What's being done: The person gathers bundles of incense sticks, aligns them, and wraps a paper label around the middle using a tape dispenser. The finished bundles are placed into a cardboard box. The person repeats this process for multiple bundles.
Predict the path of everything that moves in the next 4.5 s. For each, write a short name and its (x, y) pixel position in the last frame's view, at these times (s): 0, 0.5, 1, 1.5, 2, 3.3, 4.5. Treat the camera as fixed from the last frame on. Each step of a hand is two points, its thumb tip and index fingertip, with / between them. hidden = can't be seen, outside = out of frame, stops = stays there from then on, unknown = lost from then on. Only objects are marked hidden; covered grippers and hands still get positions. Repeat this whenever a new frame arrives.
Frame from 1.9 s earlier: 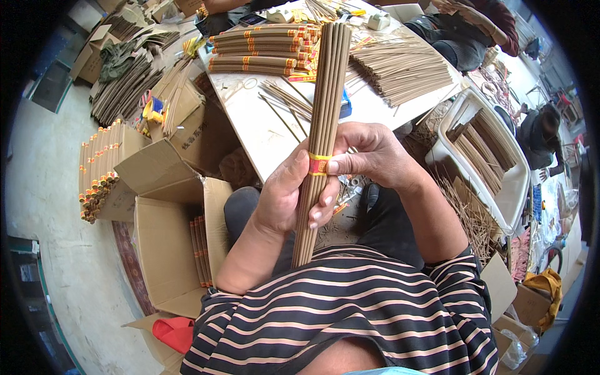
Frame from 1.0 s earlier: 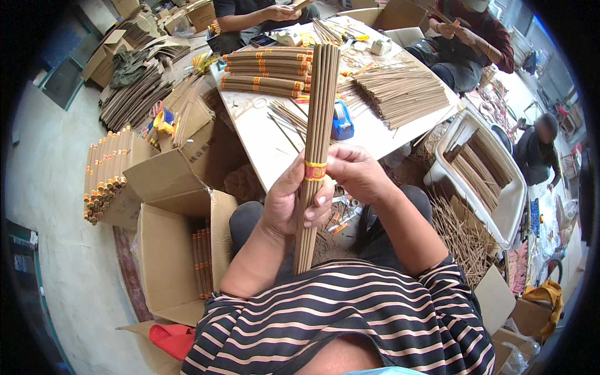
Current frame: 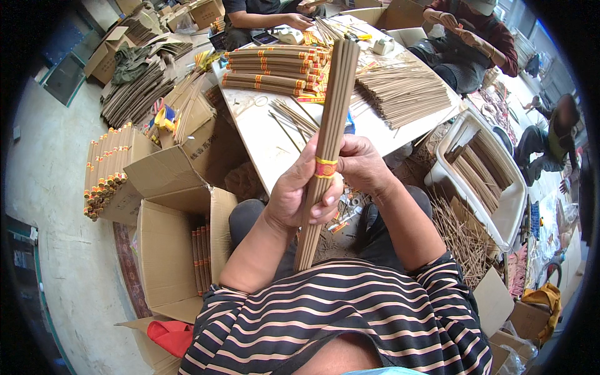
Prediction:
bundle of brown incense sticks: (327, 157) (264, 120) (249, 122) (267, 136) (272, 161) (278, 157) (269, 144)
left hand: (302, 152)/(335, 143) (269, 135)/(286, 123) (269, 136)/(263, 112) (274, 101)/(259, 98) (255, 96)/(249, 109) (266, 88)/(258, 103) (284, 114)/(267, 124)
right hand: (329, 162)/(323, 153) (304, 171)/(301, 149) (283, 179)/(292, 160) (256, 160)/(261, 133) (262, 179)/(270, 165) (261, 171)/(261, 160) (256, 164)/(258, 152)

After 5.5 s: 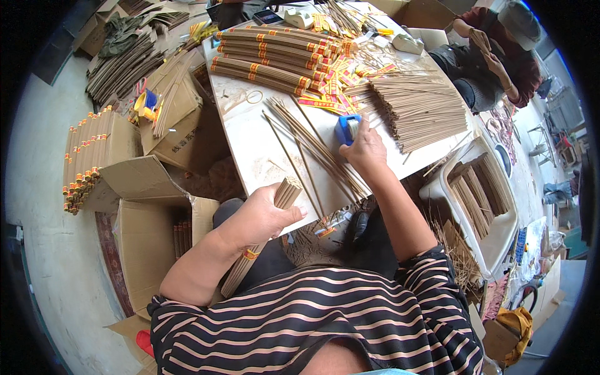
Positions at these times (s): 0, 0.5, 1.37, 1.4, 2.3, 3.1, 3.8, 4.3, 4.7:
bundle of brown incense sticks: (255, 247) (263, 239) (267, 252) (268, 252) (280, 255) (287, 260) (296, 250) (316, 215) (327, 226)
blue tape dispenser: (349, 131) (370, 153) stops
red and yellow paper label: hidden (362, 116) (326, 184) (322, 189) (308, 209) (317, 219) (317, 223) (319, 211) (314, 218)
left hand: (309, 210)/(295, 210) (305, 213)/(293, 215) (319, 214)/(312, 212) (320, 215)/(314, 212) (308, 211)/(317, 218) (305, 212)/(320, 228) (304, 213)/(318, 231) (322, 221)/(321, 222) (329, 230)/(331, 224)
right hand: (344, 148)/(368, 116) (369, 126)/(380, 119) (333, 178)/(333, 180) (331, 189)/(331, 190) (315, 213)/(322, 217) (318, 224)/(330, 224) (316, 224)/(333, 216) (327, 225)/(333, 218) (335, 237)/(327, 224)

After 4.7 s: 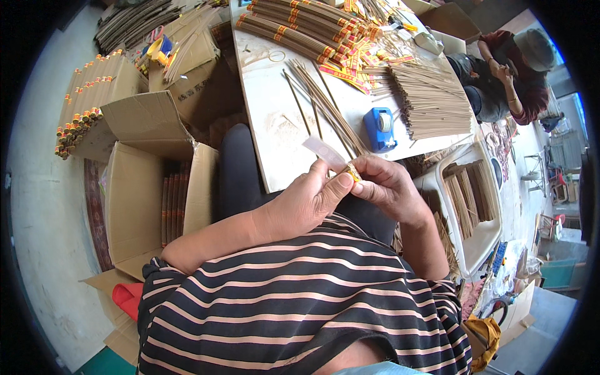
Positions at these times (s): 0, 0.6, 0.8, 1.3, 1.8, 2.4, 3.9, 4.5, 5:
bundle of brown incense sticks: (345, 176) (336, 205) (338, 211) (320, 218) (326, 215) (322, 179) (330, 152) (338, 144) (338, 142)
red and yellow paper label: (337, 163) (348, 191) (352, 197) (354, 211) (356, 204) (337, 161) (385, 107) (385, 102) (385, 100)
left hand: (351, 176)/(345, 179) (361, 193)/(355, 193) (355, 193)/(356, 199) (340, 179)/(350, 208) (343, 183)/(349, 209) (331, 165)/(337, 169) (388, 105)/(382, 119) (386, 97)/(385, 110) (387, 95)/(385, 105)
right hand: (352, 187)/(343, 176) (359, 202)/(349, 188) (359, 205)/(349, 188) (360, 218)/(350, 205) (366, 223)/(355, 219) (339, 173)/(341, 174) (388, 137)/(385, 140) (386, 141)/(386, 144) (387, 154)/(384, 158)

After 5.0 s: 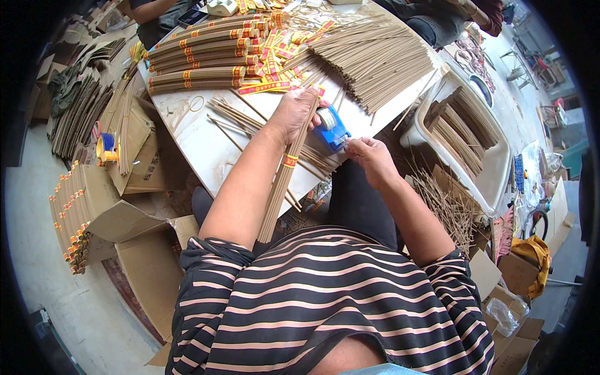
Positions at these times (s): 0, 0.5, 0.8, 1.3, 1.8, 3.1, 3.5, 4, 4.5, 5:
bundle of brown incense sticks: (291, 161) (291, 161) (272, 167) (253, 251) (253, 261) (265, 262) (264, 263) (262, 258) (260, 256) (257, 258)
red and yellow paper label: (317, 91) (316, 90) (305, 78) (287, 162) (287, 171) (287, 180) (283, 177) (281, 180) (271, 181) (268, 188)
left hand: (315, 85)/(321, 95) (316, 86)/(323, 97) (305, 73)/(309, 96) (301, 174)/(301, 173) (305, 188)/(302, 180) (278, 182)/(296, 198) (271, 180)/(295, 194) (259, 177)/(285, 141) (242, 173)/(284, 138) (240, 180)/(281, 136)
right hand: (349, 145)/(347, 149) (346, 145)/(345, 149) (370, 129)/(363, 133) (310, 177)/(311, 175) (302, 188)/(312, 182) (297, 196)/(315, 177) (293, 195)/(312, 169) (291, 196)/(305, 169) (282, 188)/(286, 176) (277, 203)/(252, 177)

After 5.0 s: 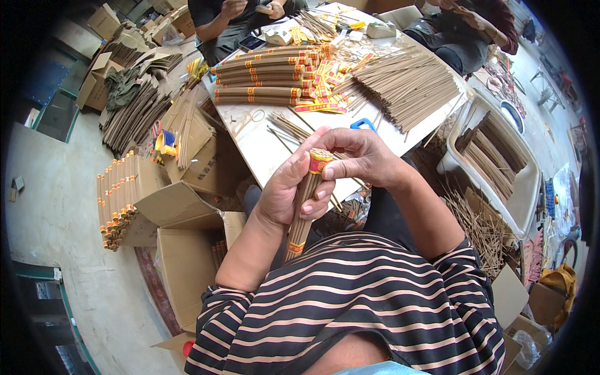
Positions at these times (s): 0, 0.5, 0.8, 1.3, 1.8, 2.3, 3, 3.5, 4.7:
bundle of brown incense sticks: (302, 220) (295, 225) (233, 178) (243, 138) (330, 111) (269, 168) (251, 170) (273, 168) (279, 246)
red and yellow paper label: (319, 163) (312, 165) (193, 126) (168, 130) (292, 190) (297, 202) (292, 207) (287, 211) hidden
left hand: (299, 151)/(330, 132) (290, 150)/(327, 128) (185, 140)/(222, 96) (177, 109)/(191, 116) (253, 162)/(253, 157) (239, 121)/(234, 121) (189, 117)/(196, 126) (285, 134)/(261, 113) (312, 209)/(304, 210)
right hand: (325, 171)/(308, 153) (323, 155)/(310, 150) (339, 134)/(331, 140) (297, 197)/(291, 186) (297, 126)/(306, 130) (267, 185)/(277, 176) (264, 197)/(271, 183) (266, 184)/(257, 163) (312, 126)/(315, 124)

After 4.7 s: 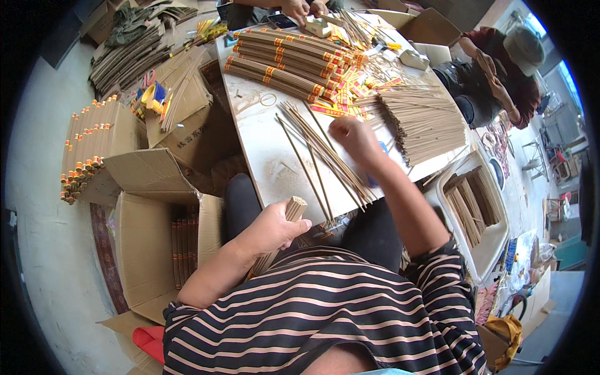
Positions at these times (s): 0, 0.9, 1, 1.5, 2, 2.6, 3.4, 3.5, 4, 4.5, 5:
bundle of brown incense sticks: (269, 253) (268, 233) (266, 234) (265, 236) (263, 235) (249, 238) (271, 252) (270, 255) (269, 270) (282, 270) (286, 271)
red and yellow paper label: hidden hidden hidden (343, 116) (348, 113) (327, 126) (345, 236) (347, 240) (350, 216) (321, 218) (322, 223)
left hand: (314, 222)/(303, 221) (304, 210)/(297, 212) (303, 210)/(295, 212) (304, 211)/(295, 213) (301, 209)/(294, 211) (289, 191)/(282, 187) (339, 220)/(330, 207) (333, 227)/(325, 215) (323, 238)/(318, 223) (334, 236)/(327, 223) (337, 241)/(325, 228)
right hand: (330, 132)/(332, 131) (345, 116)/(351, 116) (346, 113)/(353, 113) (355, 122)/(357, 123) (354, 111)/(361, 114) (340, 141)/(346, 146) (331, 201)/(317, 220) (332, 214)/(323, 225) (347, 214)/(344, 212) (323, 223)/(327, 226) (324, 227)/(334, 231)

